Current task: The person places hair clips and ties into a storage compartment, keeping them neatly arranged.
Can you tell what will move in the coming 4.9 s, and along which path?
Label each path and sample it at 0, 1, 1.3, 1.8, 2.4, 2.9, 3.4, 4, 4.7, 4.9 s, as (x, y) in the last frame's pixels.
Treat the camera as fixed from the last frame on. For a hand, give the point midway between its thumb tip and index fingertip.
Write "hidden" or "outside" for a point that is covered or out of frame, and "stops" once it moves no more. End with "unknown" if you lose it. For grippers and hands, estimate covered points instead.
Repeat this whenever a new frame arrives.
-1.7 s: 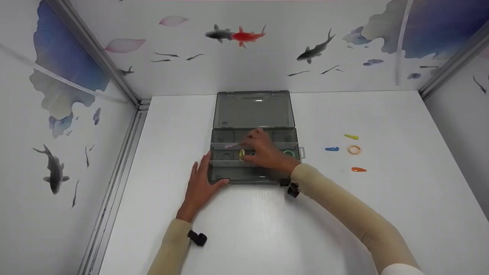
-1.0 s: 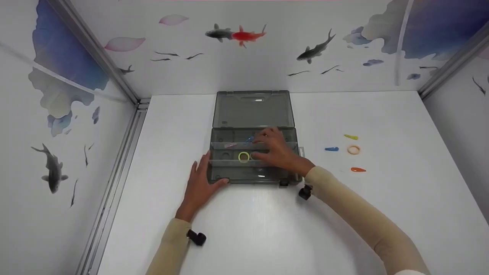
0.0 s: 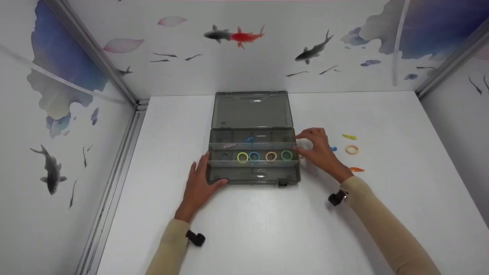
peach hair tie: (351, 150) (351, 150) (351, 150) (351, 149) (352, 149) (353, 149) (346, 145) (321, 147) (294, 147) (287, 148)
right hand: (297, 145) (339, 147) (347, 149) (355, 151) (355, 153) (355, 150) (348, 147) (323, 149) (297, 150) (290, 151)

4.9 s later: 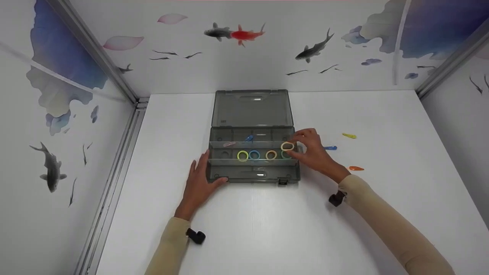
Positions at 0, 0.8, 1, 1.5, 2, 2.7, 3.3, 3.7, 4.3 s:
peach hair tie: (287, 147) (261, 146) (255, 146) (244, 149) (235, 151) stops
right hand: (290, 149) (264, 150) (259, 149) (248, 151) (240, 152) (242, 152) (264, 152) (283, 148) (310, 145)

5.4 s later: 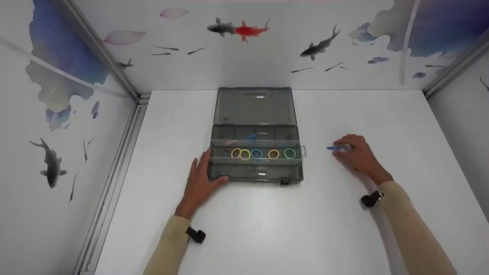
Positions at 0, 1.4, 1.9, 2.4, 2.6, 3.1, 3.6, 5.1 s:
blue hair clip: (334, 148) (333, 147) (332, 146) (318, 149) (312, 150) (296, 151) (283, 140) (279, 132)
right hand: (336, 150) (340, 151) (339, 148) (326, 152) (320, 153) (303, 154) (290, 144) (286, 135)

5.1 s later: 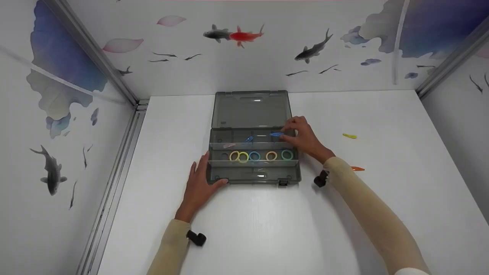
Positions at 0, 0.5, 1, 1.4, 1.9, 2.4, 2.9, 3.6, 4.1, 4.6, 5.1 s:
blue hair clip: (277, 134) (282, 137) (288, 140) stops
orange hair clip: (358, 169) (358, 169) (358, 169) (358, 169) (357, 169) (356, 169) (356, 169) (356, 168) (355, 168) (354, 167) (348, 161)
right hand: (283, 137) (285, 136) (297, 142) (310, 152) (328, 160) (344, 166) (354, 170) (358, 170) (359, 171) (358, 171) (353, 163)

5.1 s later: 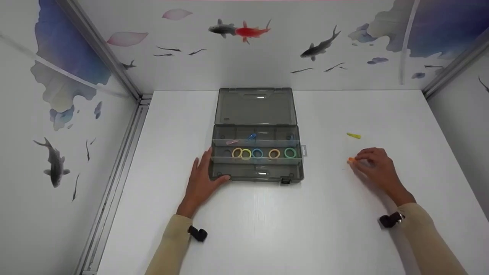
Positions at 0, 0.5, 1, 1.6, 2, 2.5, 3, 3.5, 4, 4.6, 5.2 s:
orange hair clip: (351, 160) (333, 151) (315, 144) (297, 135) (287, 132) (277, 132) (269, 133) (274, 143) stops
right hand: (356, 163) (338, 155) (319, 148) (302, 138) (292, 136) (281, 135) (274, 136) (276, 135) (294, 132) (329, 132) (350, 133)

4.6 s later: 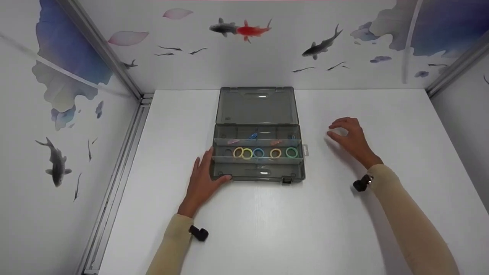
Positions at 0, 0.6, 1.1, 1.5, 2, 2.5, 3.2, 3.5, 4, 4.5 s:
yellow hair clip: hidden hidden (356, 136) (354, 135) (353, 136) (345, 136) (310, 132) (297, 130) (281, 132) hidden
right hand: (331, 132) (352, 133) (355, 137) (357, 138) (358, 139) (350, 140) (316, 135) (302, 134) (286, 134) (276, 135)

